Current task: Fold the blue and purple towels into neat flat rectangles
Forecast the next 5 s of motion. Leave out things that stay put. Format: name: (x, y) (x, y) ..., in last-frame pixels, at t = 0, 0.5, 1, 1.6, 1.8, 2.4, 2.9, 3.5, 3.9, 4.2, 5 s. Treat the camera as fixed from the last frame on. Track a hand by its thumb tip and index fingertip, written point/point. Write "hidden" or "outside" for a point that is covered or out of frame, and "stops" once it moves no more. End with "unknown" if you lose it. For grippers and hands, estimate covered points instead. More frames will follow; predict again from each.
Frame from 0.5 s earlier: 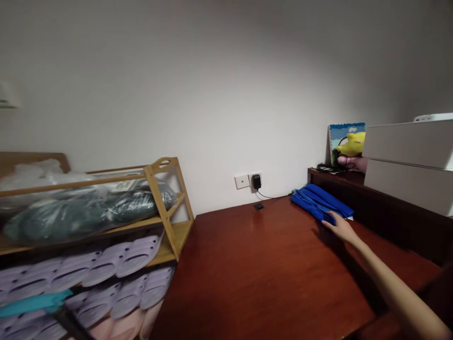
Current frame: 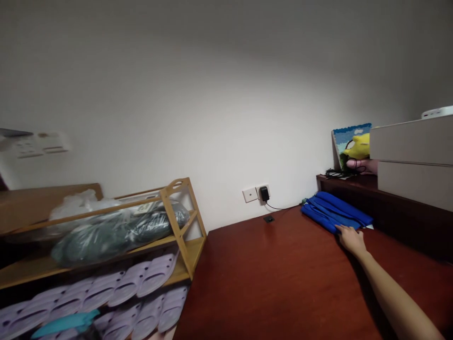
blue towel with white tag: (324, 219) (310, 240) (291, 300) (279, 332) (276, 330) (286, 325) (303, 326) (299, 320) (296, 334) (300, 339) (281, 318)
right hand: (341, 232)/(335, 226) (342, 254)/(331, 244) (332, 314)/(316, 295) (328, 313)/(325, 314) (323, 301)/(319, 298) (323, 313)/(315, 299) (334, 325)/(330, 329) (306, 309)/(296, 300) (302, 295)/(294, 291) (306, 297)/(292, 280) (309, 277)/(302, 257)

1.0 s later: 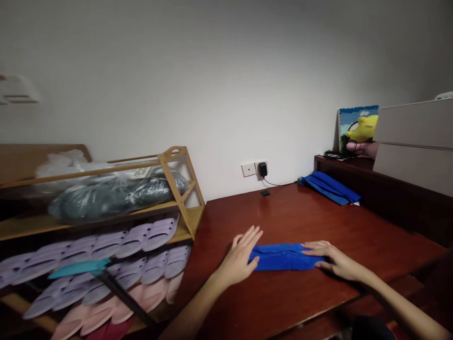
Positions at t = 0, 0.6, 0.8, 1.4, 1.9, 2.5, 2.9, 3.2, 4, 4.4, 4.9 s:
blue towel with white tag: (283, 257) (273, 278) (271, 277) (278, 274) (291, 275) (288, 271) (285, 280) (287, 285) (272, 270) (268, 270) (277, 273)
left hand: (256, 260)/(262, 239) (233, 261)/(231, 264) (230, 252)/(229, 255) (244, 233)/(245, 235) (294, 245)/(288, 236) (291, 243)/(287, 248) (286, 250)/(284, 254) (286, 248)/(287, 251) (244, 263)/(243, 244) (223, 275)/(218, 257) (216, 280)/(213, 260)
right hand: (317, 267)/(304, 254) (315, 265)/(312, 266) (312, 257)/(307, 255) (311, 265)/(304, 256) (318, 274)/(313, 277) (296, 263)/(287, 257) (293, 254)/(286, 251) (295, 256)/(284, 243) (299, 241)/(294, 226) (313, 242)/(309, 227) (338, 237)/(332, 222)

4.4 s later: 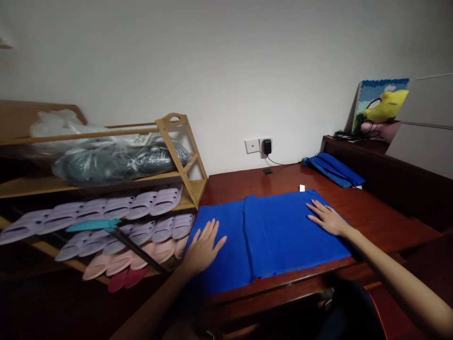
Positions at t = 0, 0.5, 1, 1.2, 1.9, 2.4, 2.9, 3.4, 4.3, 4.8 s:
blue towel with white tag: (265, 238) (273, 241) (270, 240) (272, 241) (278, 237) (280, 239) (277, 238) (278, 236) (285, 237) (293, 239)
left hand: (223, 239)/(219, 224) (217, 243)/(214, 227) (218, 223)/(215, 212) (231, 219)/(230, 207) (278, 209)/(278, 198) (243, 211)/(243, 199) (243, 200)/(242, 197) (279, 198)/(275, 198) (274, 185)/(274, 185) (257, 182)/(259, 179)
right hand: (310, 218)/(307, 205) (335, 215)/(330, 202) (324, 204)/(323, 193) (313, 217)/(306, 201) (313, 228)/(305, 211) (337, 215)/(333, 202) (348, 243)/(344, 232) (302, 291)/(299, 265) (327, 277)/(329, 266) (358, 214)/(357, 207)

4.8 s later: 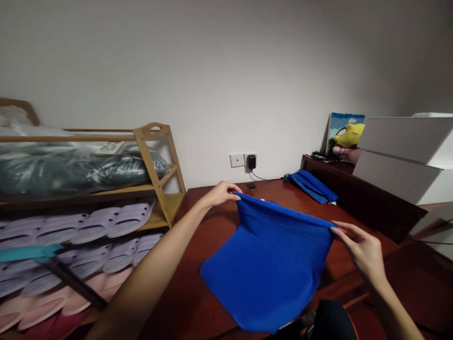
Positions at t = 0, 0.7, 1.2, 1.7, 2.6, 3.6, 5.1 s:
blue towel with white tag: (276, 260) (274, 238) (262, 221) (258, 244) (252, 256) (251, 256) (223, 229)
left hand: (241, 199)/(243, 196) (209, 181)/(214, 180) (165, 157)/(173, 170) (202, 187)/(193, 201) (235, 223)/(232, 212) (239, 238)/(235, 223) (217, 232)/(215, 220)
right hand: (334, 231)/(333, 224) (340, 186)/(335, 175) (365, 176)/(359, 171) (307, 188)/(303, 190) (258, 217)/(261, 207) (260, 239)/(260, 221) (233, 230)/(237, 217)

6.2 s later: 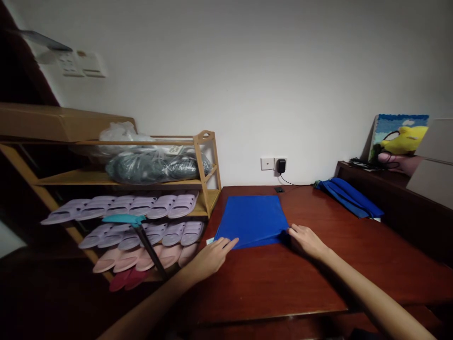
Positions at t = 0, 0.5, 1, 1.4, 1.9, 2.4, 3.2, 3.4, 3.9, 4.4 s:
blue towel with white tag: (253, 220) (253, 222) (252, 225) (251, 226) (252, 225) (253, 226) (252, 224) (249, 215) (243, 207) (241, 204)
left hand: (222, 253)/(240, 242) (217, 253)/(224, 254) (217, 248)/(220, 248) (211, 250)/(214, 253) (212, 247)/(216, 245) (214, 248)/(208, 246) (237, 236)/(236, 222) (236, 225)/(234, 213) (231, 215)/(230, 205) (244, 210)/(243, 202)

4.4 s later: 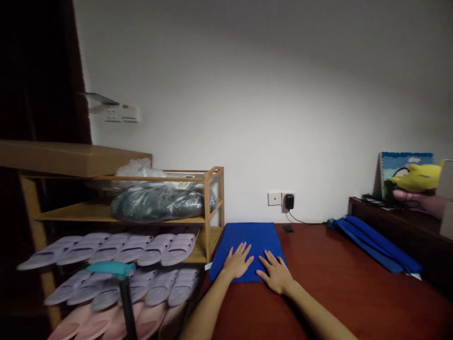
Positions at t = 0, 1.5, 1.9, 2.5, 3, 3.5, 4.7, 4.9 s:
blue towel: (379, 242) (363, 239) (341, 310) outside outside outside outside outside
left hand: (252, 258)/(250, 246) (253, 256)/(253, 245) (282, 289)/(292, 267) unknown
right hand: (257, 273)/(259, 258) (365, 228)/(367, 228) (351, 267)/(350, 268) (352, 321)/(360, 330) outside outside (246, 333)/(262, 333) (265, 317)/(275, 315)

